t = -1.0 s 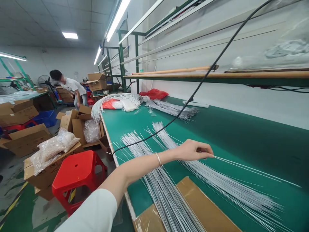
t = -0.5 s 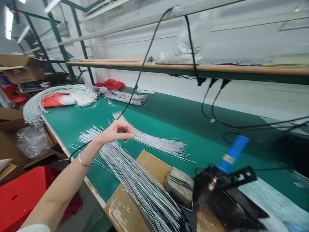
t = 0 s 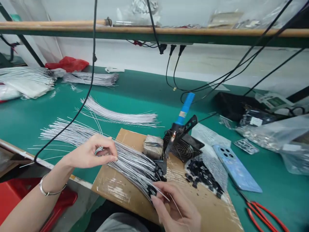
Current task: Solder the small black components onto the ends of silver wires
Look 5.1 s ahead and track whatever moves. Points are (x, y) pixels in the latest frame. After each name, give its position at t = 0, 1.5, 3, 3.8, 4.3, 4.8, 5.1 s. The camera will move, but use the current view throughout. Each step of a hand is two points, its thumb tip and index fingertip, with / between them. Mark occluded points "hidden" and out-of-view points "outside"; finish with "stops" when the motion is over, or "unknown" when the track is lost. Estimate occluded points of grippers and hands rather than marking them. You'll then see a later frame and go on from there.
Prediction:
pair of thin silver-white wires: (120, 160) (137, 163) (155, 180) (149, 173) (148, 174) (148, 179) (148, 176)
thin solder wire: (176, 206) (196, 211) (182, 209) (189, 197) (184, 198) (185, 194) (187, 188)
left hand: (117, 157)/(113, 163) (125, 158)/(138, 165) (151, 175)/(160, 176) (159, 173)/(156, 182) (159, 175)/(156, 186) (157, 181)/(156, 191) (159, 178)/(158, 188)
right hand: (154, 191)/(153, 189) (175, 189)/(175, 206) (164, 188)/(163, 197) (181, 182)/(169, 184) (165, 181)/(161, 182) (172, 184)/(170, 191) (194, 184)/(175, 183)

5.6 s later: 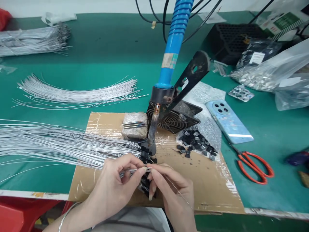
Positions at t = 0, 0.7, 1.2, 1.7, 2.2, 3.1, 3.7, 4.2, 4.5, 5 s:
thin solder wire: (173, 185) (172, 180) (173, 180) (172, 180) (174, 178) (173, 179) (173, 179) (177, 180) (177, 179) (177, 183)
left hand: (144, 168)/(144, 175) (143, 169)/(140, 179) (143, 170)/(140, 181) (143, 169)/(140, 179) (143, 170)/(142, 181) (143, 167)/(142, 179) (143, 166)/(143, 178) (144, 165)/(141, 177) (144, 166)/(141, 178) (144, 165)/(142, 175)
right hand: (153, 170)/(148, 168) (154, 171)/(148, 172) (155, 171)/(149, 174) (155, 171)/(148, 171) (155, 171)/(150, 177) (155, 167)/(149, 173) (155, 167)/(150, 176) (160, 165)/(151, 163) (165, 166)/(151, 165) (158, 168)/(150, 166)

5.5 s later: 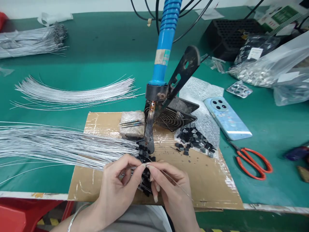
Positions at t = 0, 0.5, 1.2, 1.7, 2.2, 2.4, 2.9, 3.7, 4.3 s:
pair of thin silver-white wires: (130, 168) (131, 169) (132, 169) (130, 166) (129, 164) (129, 165) (128, 162) (129, 164) (129, 161)
thin solder wire: (172, 180) (171, 178) (172, 177) (175, 176) (210, 189) (209, 191) (191, 198) (175, 179) (173, 177)
small black component: hidden hidden hidden hidden (186, 154) (186, 153) (176, 158) (147, 163) (145, 160)
left hand: (140, 165)/(142, 176) (139, 166)/(142, 176) (140, 166)/(142, 177) (139, 163)/(140, 172) (139, 162)/(142, 167) (139, 162)/(142, 167) (138, 160)/(142, 167) (141, 162)/(143, 170) (141, 158)/(142, 165)
right hand: (151, 167)/(146, 166) (152, 167)/(148, 170) (153, 167)/(148, 168) (166, 164)/(153, 164) (186, 154)/(187, 154) (188, 154)/(188, 153) (177, 156)/(175, 156) (151, 159)/(148, 160) (170, 161)/(160, 152)

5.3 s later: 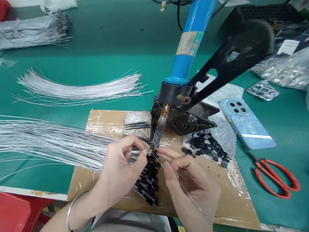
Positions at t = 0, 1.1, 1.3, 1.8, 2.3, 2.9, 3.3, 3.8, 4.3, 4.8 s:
right hand: (166, 162)/(169, 177) (162, 164)/(167, 176) (162, 164)/(167, 176) (163, 163)/(167, 176) (162, 163)/(165, 175) (162, 164)/(165, 176) (162, 162)/(164, 175) (162, 162)/(164, 174) stops

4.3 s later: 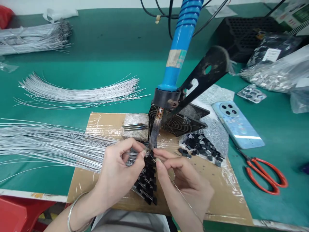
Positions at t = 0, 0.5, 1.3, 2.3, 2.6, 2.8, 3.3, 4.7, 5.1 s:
left hand: (142, 152)/(144, 159) (142, 152)/(145, 159) (141, 153)/(144, 159) (141, 154)/(145, 160) (142, 154)/(145, 161) (142, 154)/(145, 161) (141, 153)/(144, 160) (106, 117)/(111, 117) (101, 103)/(104, 107)
right hand: (158, 162)/(160, 172) (158, 162)/(159, 171) (156, 162)/(157, 169) (155, 164)/(156, 168) (154, 164)/(156, 169) (154, 162)/(156, 168) (155, 162)/(155, 169) (242, 171)/(216, 163) (233, 169)/(211, 165)

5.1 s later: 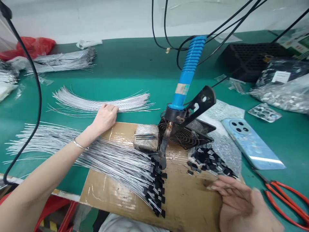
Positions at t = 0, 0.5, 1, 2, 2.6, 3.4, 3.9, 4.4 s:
thin solder wire: hidden hidden (173, 203) (179, 207) (188, 191) (183, 206) (188, 198) (182, 199)
pair of thin silver-white wires: hidden (104, 104) (103, 162) (128, 177) (136, 177) (139, 180) stops
left hand: (116, 112)/(119, 116) (105, 105)/(102, 108) (103, 160)/(96, 165) (132, 183)/(137, 173) (150, 178)/(147, 187) (150, 180)/(148, 191) (149, 178)/(148, 187) (151, 177)/(151, 189)
right hand: (250, 189)/(225, 183) (241, 184)/(223, 183) (152, 194)/(150, 195) (156, 188)/(158, 205) (202, 184)/(167, 178) (158, 184)/(154, 191) (187, 185)/(167, 184) (161, 183)/(156, 183)

